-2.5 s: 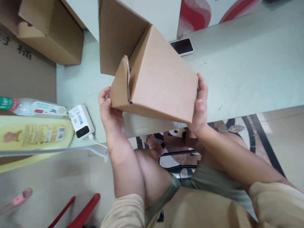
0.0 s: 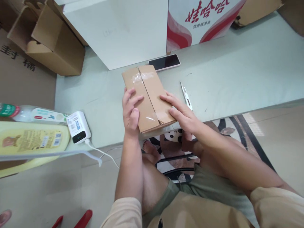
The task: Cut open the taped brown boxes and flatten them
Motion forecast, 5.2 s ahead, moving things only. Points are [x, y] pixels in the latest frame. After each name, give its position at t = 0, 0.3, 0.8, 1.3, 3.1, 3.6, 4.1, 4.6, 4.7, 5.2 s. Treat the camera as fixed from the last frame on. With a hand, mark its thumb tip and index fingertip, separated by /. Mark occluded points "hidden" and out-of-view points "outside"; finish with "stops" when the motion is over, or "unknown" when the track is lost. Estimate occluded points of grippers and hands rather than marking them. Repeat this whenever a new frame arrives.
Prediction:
small taped brown cardboard box: [148, 98] [148, 99] [149, 99] [151, 96] [150, 96] [149, 98] [140, 93] [152, 85] [150, 84] [148, 82]
white utility knife: [186, 96] [185, 95] [191, 97] [193, 134] hidden [189, 102] [185, 100] [180, 103] stops
left hand: [135, 108]/[140, 99] [132, 109]/[138, 100] [137, 109]/[141, 99] [141, 107]/[144, 97] [140, 111]/[142, 99] [132, 109]/[136, 101] [126, 107]/[126, 104] [123, 105]/[125, 102] [124, 107]/[124, 100] [126, 106]/[126, 102]
right hand: [168, 109]/[158, 97] [183, 106]/[183, 101] [191, 98]/[180, 92] [184, 137]/[179, 136] unknown

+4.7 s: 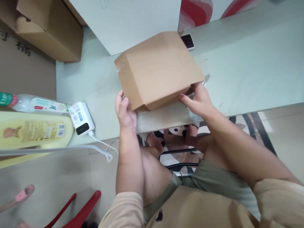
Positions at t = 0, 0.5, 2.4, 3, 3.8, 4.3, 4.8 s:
small taped brown cardboard box: [158, 71] [156, 68] [146, 77] [176, 84] [186, 73] outside hidden
left hand: [127, 98]/[127, 90] [130, 97]/[129, 93] [124, 91]/[120, 88] [135, 105]/[140, 103] [121, 88]/[125, 94] [133, 91]/[133, 93] [134, 92]/[137, 95]
right hand: [179, 97]/[181, 88] [176, 94]/[183, 84] [198, 81]/[193, 80] [200, 83]/[197, 83] [228, 76]/[220, 76] outside [282, 45]/[281, 40]

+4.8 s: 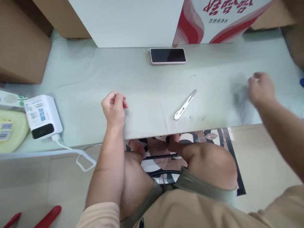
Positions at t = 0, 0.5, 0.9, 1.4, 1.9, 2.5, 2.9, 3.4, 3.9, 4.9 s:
small taped brown cardboard box: [21, 44] [21, 44] [21, 44] [21, 44] [21, 44] [21, 44] [46, 50] [84, 60] [171, 171] [203, 175]
left hand: [121, 95]/[125, 100] [127, 100]/[121, 111] [127, 103]/[123, 110] [137, 103]/[136, 107] [136, 102]/[134, 105] [61, 72]/[60, 77] unknown
right hand: [249, 77]/[249, 73] [228, 98]/[227, 92] [229, 98]/[230, 91] [229, 99]/[230, 92] [231, 99]/[230, 91] [227, 101]/[226, 93] [228, 102]/[226, 93] [227, 100]/[227, 93] [229, 101]/[228, 93] [215, 147]/[185, 130]

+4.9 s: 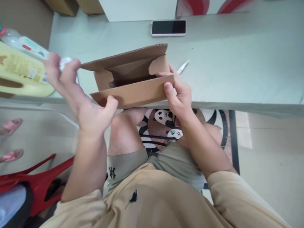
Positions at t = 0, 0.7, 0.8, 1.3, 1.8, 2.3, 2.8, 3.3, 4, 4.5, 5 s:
white utility knife: [181, 68] [181, 68] [181, 68] [181, 68] [181, 68] [181, 68] [181, 68] [181, 68] [178, 74] [168, 78] [222, 43]
small taped brown cardboard box: [132, 77] [145, 82] [145, 82] [127, 62] [150, 63] [152, 62] [152, 65] [144, 64] [143, 66] [142, 66] [169, 67]
left hand: [116, 98]/[92, 63] [137, 96]/[127, 81] [142, 104]/[133, 80] [131, 104]/[101, 63] [132, 84]/[137, 85] [132, 87]/[137, 88] [140, 93]/[142, 94] [121, 89]/[122, 84] [144, 103]/[145, 92] [145, 103]/[146, 92] [170, 104]/[172, 93]
right hand: [166, 86]/[154, 80] [162, 84]/[164, 71] [162, 85]/[164, 72] [171, 87]/[168, 69] [163, 100]/[154, 82] [159, 97]/[152, 86] [162, 93]/[154, 84] [157, 96]/[150, 83] [168, 89]/[170, 85] [172, 91]/[170, 79] [224, 49]/[214, 58]

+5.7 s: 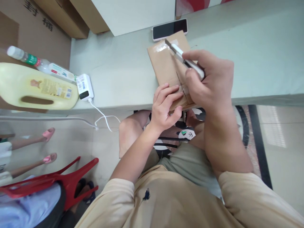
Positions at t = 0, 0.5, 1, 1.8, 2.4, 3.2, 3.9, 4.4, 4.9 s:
white utility knife: [184, 59] [185, 59] [186, 59] [185, 62] [187, 63] [189, 64] [199, 60] [205, 56] [204, 57]
small taped brown cardboard box: [170, 71] [171, 71] [172, 71] [172, 71] [173, 70] [173, 70] [176, 71] [177, 71] [179, 68]
left hand: [181, 109]/[182, 94] [181, 109]/[182, 93] [181, 108]/[181, 93] [180, 109]/[181, 93] [180, 108]/[181, 93] [180, 108]/[181, 94] [180, 107]/[181, 94] [181, 106]/[181, 94] [179, 103]/[171, 82]
right hand: [191, 71]/[179, 59] [186, 72]/[181, 61] [186, 72]/[179, 57] [183, 74]/[177, 57] [187, 75]/[180, 61] [185, 73]/[181, 64] [200, 74]/[190, 59] [207, 69]/[206, 52] [208, 69]/[212, 48]

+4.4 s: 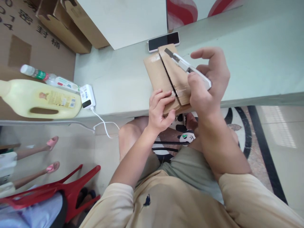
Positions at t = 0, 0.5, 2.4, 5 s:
white utility knife: [188, 68] [187, 68] [184, 75] hidden
small taped brown cardboard box: [168, 79] [169, 78] [147, 80] [146, 91]
left hand: [175, 111]/[174, 99] [172, 108]/[163, 89] [129, 105]/[127, 99] [107, 109]/[120, 103]
right hand: [192, 77]/[190, 64] [193, 78]/[194, 61] [161, 102]/[163, 87] [174, 80]/[170, 85]

